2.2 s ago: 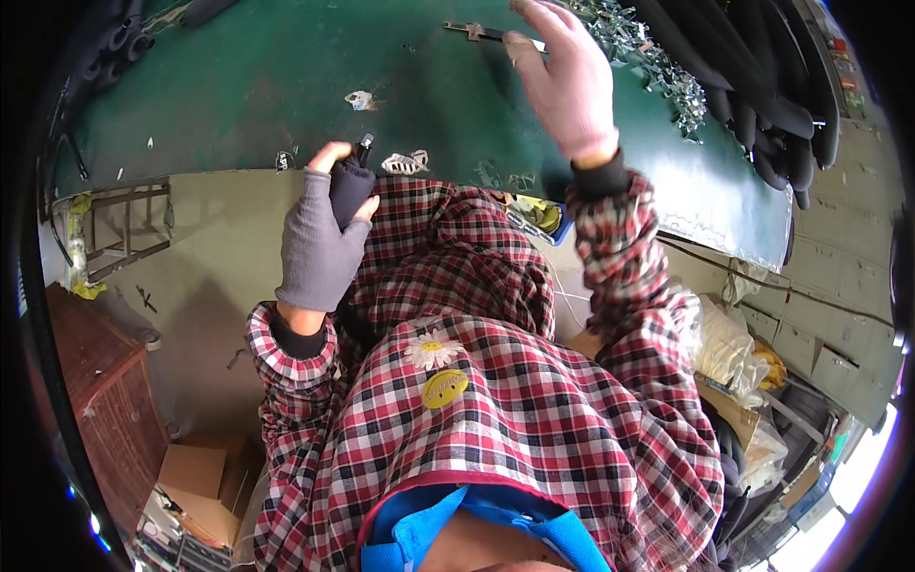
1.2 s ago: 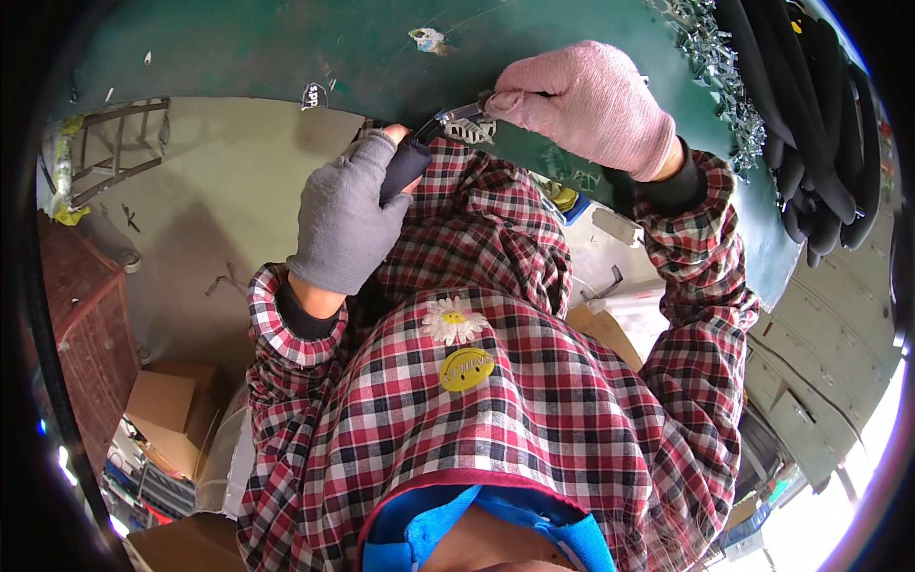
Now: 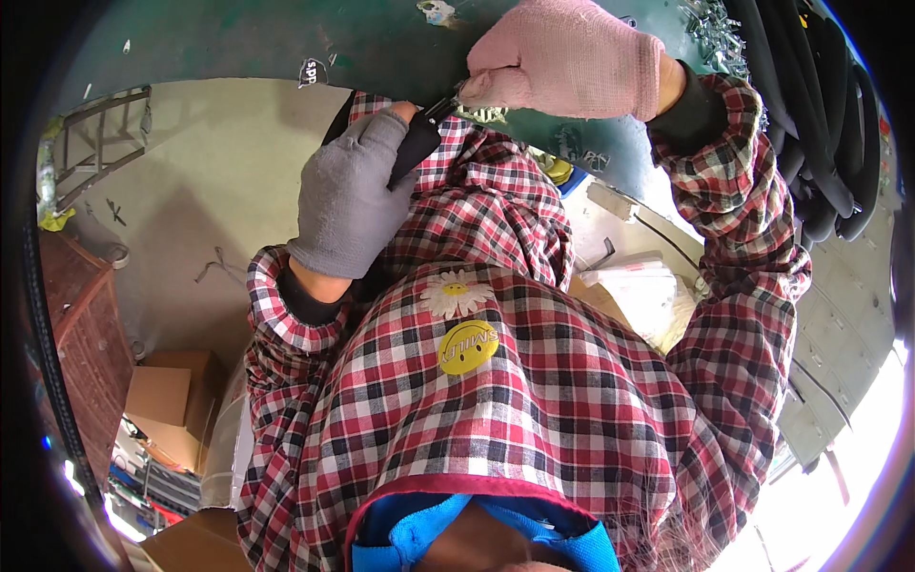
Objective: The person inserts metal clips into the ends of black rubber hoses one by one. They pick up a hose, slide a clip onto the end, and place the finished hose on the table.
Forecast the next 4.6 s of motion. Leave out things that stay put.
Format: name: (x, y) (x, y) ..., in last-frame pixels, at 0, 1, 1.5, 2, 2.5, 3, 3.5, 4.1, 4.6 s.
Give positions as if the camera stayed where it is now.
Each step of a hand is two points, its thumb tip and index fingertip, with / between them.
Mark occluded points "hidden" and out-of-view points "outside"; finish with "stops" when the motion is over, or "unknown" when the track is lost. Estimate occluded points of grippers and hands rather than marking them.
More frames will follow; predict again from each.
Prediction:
black foam-covered bent hose: hidden hidden hidden hidden hidden (286, 350) (309, 152) (245, 127) (266, 121)
black-handled metal insertion tool: (500, 83) outside stops
right hand: (477, 94)/(509, 82) (610, 104)/(656, 90) (840, 138)/(846, 138) (845, 138)/(846, 137) (850, 135)/(854, 135) (745, 172)/outside (427, 119)/(432, 104) (694, 60)/(691, 60) (737, 97)/(733, 83)

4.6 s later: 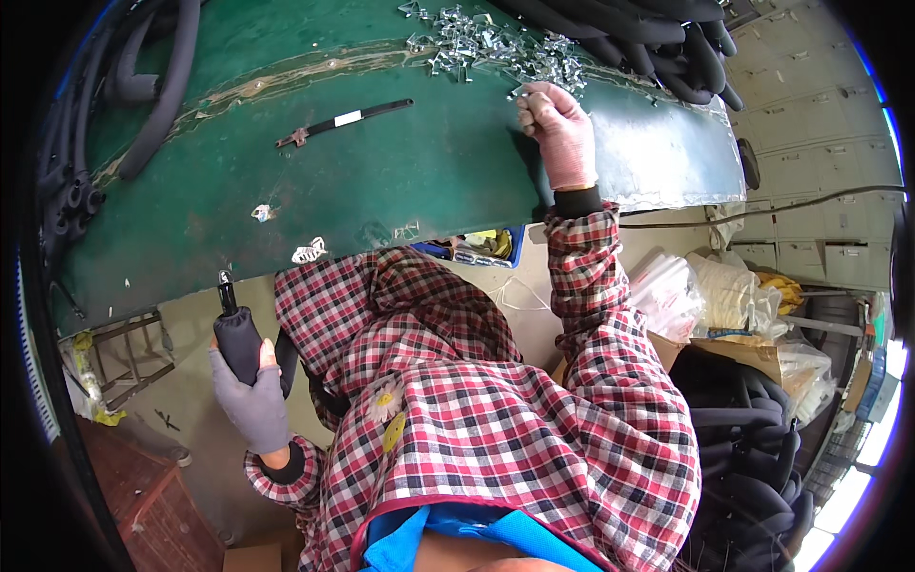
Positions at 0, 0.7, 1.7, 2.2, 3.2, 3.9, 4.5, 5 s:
black foam-covered bent hose: (239, 345) (240, 308) (263, 327) (268, 330) (303, 303) (295, 305) (306, 311) (323, 317)
black-handled metal insertion tool: (346, 119) (346, 119) (346, 119) (346, 119) (346, 119) (360, 178) (346, 213) (351, 218)
small metal spring clip: (520, 94) (251, 258) (268, 293) (276, 309) hidden (294, 250) (303, 256) (316, 262)
left hand: (263, 346)/(232, 331) (260, 312)/(238, 293) (280, 331)/(244, 314) (288, 330)/(243, 313) (316, 305)/(266, 285) (300, 310)/(272, 273) (306, 320)/(280, 274) (313, 329)/(292, 278)
right hand: (535, 95)/(525, 87) (277, 279)/(251, 267) (276, 306)/(263, 318) (276, 293)/(273, 305) (282, 243)/(268, 259) (359, 180)/(354, 171) (334, 223)/(333, 216) (334, 232)/(353, 218)

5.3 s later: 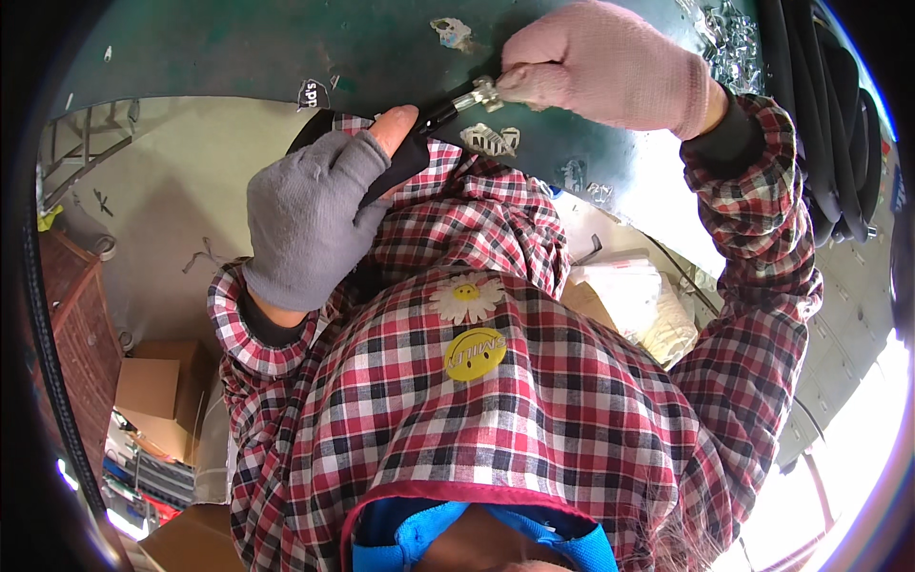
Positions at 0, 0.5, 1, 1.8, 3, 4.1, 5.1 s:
black foam-covered bent hose: (403, 160) (394, 156) (179, 305) (240, 328) (311, 148) (320, 149) (332, 155)
black-handled metal insertion tool: (518, 82) (491, 86) outside stops
small metal spring clip: hidden hidden hidden hidden hidden (383, 122) (436, 74)
left hand: (384, 178)/(413, 104) (371, 180)/(407, 105) (98, 367)/(58, 296) (137, 415)/(108, 351) (345, 142)/(331, 93) (364, 140)/(340, 83) (387, 147)/(345, 95)
right hand: (510, 93)/(536, 86) (482, 95)/(503, 90) (477, 91)/(476, 45) (287, 155)/(288, 130) (749, 114)/(754, 102) (399, 131)/(393, 125) (467, 72)/(426, 42)

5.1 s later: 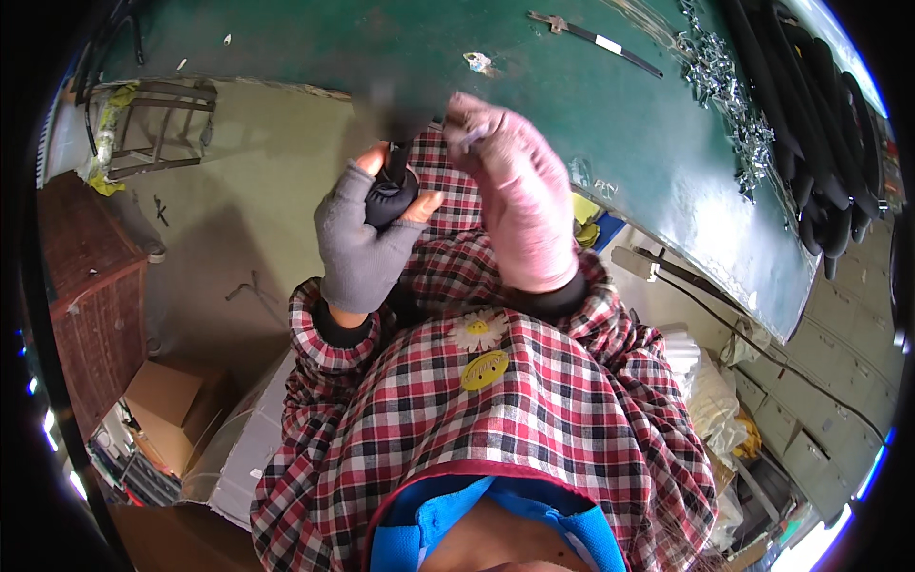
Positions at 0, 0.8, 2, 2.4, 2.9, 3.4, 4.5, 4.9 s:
black foam-covered bent hose: (389, 194) (436, 187) (434, 139) (457, 157) (450, 167) (453, 169) (357, 174) (366, 172)
black-handled metal insertion tool: (605, 43) (605, 43) (537, 103) (567, 124) (544, 120) (534, 123) (539, 101) (531, 93)
small metal spring clip: (470, 137) hidden (469, 108) (491, 131) (480, 141) hidden hidden hidden
left hand: (432, 194)/(403, 150) (452, 185)/(440, 154) (436, 148)/(444, 106) (454, 174)/(465, 124) (445, 181)/(458, 134) (448, 183)/(460, 137) (366, 176)/(372, 129) (372, 171)/(379, 130)
right hand: (491, 135)/(464, 114) (482, 127)/(449, 122) (528, 113)/(523, 103) (561, 133)/(550, 125) (539, 127)/(545, 122) (520, 128)/(533, 124) (544, 103)/(528, 97) (530, 110)/(521, 95)

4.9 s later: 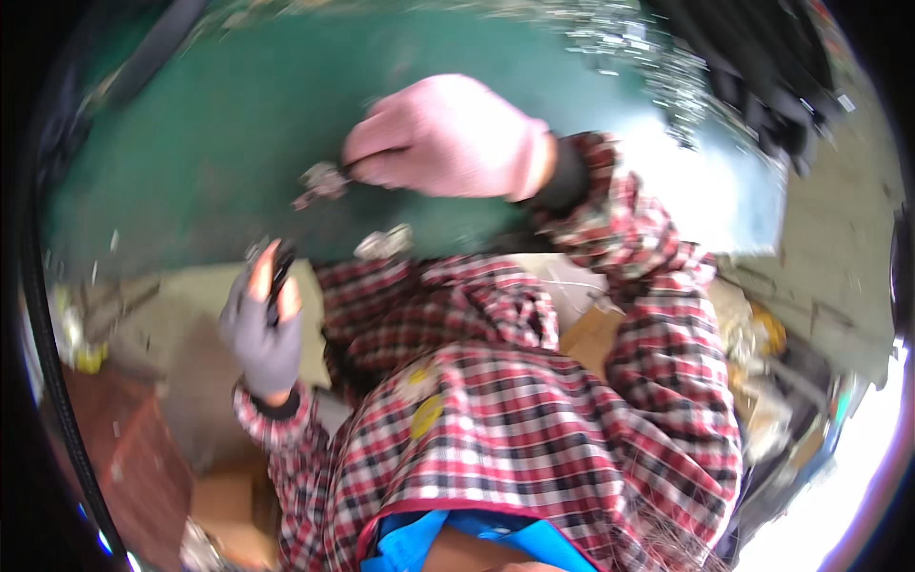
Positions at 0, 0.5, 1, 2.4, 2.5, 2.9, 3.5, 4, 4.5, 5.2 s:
black foam-covered bent hose: (277, 286) (285, 283) (281, 280) (292, 283) (300, 288) (333, 277) (342, 264) (324, 243) (324, 239) (336, 249)
black-handled metal insertion tool: (375, 154) (420, 84) (420, 84) (420, 84) (420, 84) (420, 84) (420, 84) (400, 83) (424, 136) (392, 182)
small metal spring clip: hidden hidden (665, 108) (332, 271) (356, 217) (340, 244) (335, 227) (333, 216) (335, 206) (344, 224)
left hand: (283, 281)/(271, 248) (300, 272)/(278, 237) (299, 262)/(275, 230) (320, 277)/(306, 262) (325, 280)/(310, 260) (347, 275)/(332, 250) (351, 266)/(331, 245) (330, 248)/(320, 205) (330, 243)/(314, 230) (338, 261)/(322, 250)
right hand: (375, 175)/(364, 165) (682, 139)/(687, 130) (660, 112)/(656, 105) (337, 291)/(342, 258) (358, 235)/(359, 215) (351, 232)/(346, 231) (354, 235)/(341, 235) (396, 101)/(387, 89) (410, 141)/(415, 131) (386, 198)/(383, 182)

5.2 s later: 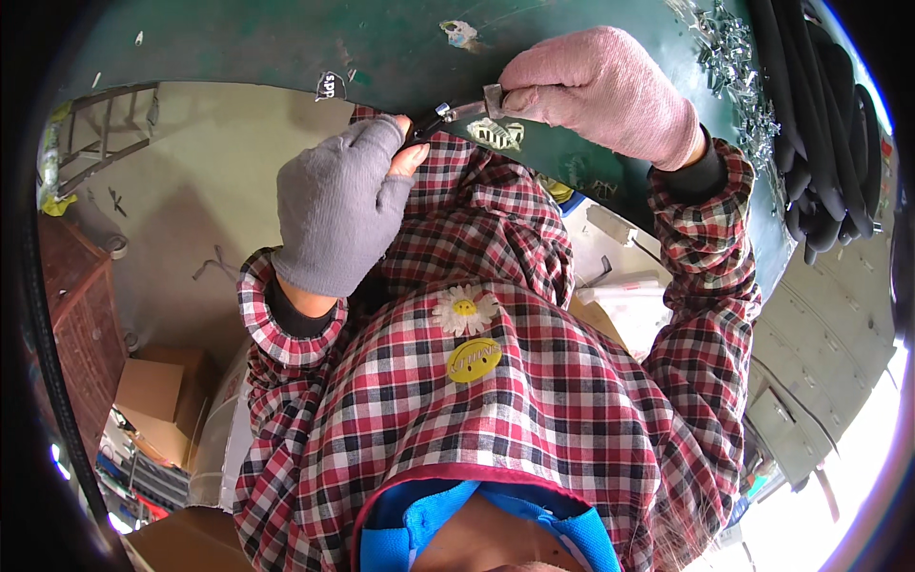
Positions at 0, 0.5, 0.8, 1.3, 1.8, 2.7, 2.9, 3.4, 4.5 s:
black foam-covered bent hose: (417, 134) (421, 138) (425, 137) (427, 137) (428, 140) (430, 145) (426, 146) (418, 148) outside
black-handled metal insertion tool: (526, 96) (517, 93) (517, 91) (516, 91) (503, 98) (495, 111) (495, 112) (508, 101) (704, 32)
left hand: (417, 149)/(397, 129) (414, 157)/(401, 129) (418, 157)/(405, 130) (425, 155)/(408, 135) (423, 158)/(408, 136) (425, 165)/(411, 144) unknown
right hand: (512, 108)/(510, 90) (502, 103)/(511, 96) (502, 101)/(514, 99) (500, 106)/(514, 102) (490, 112)/(514, 102) (483, 127)/(499, 118) (481, 129)/(495, 123) (496, 112)/(523, 120) (740, 88)/(778, 88)

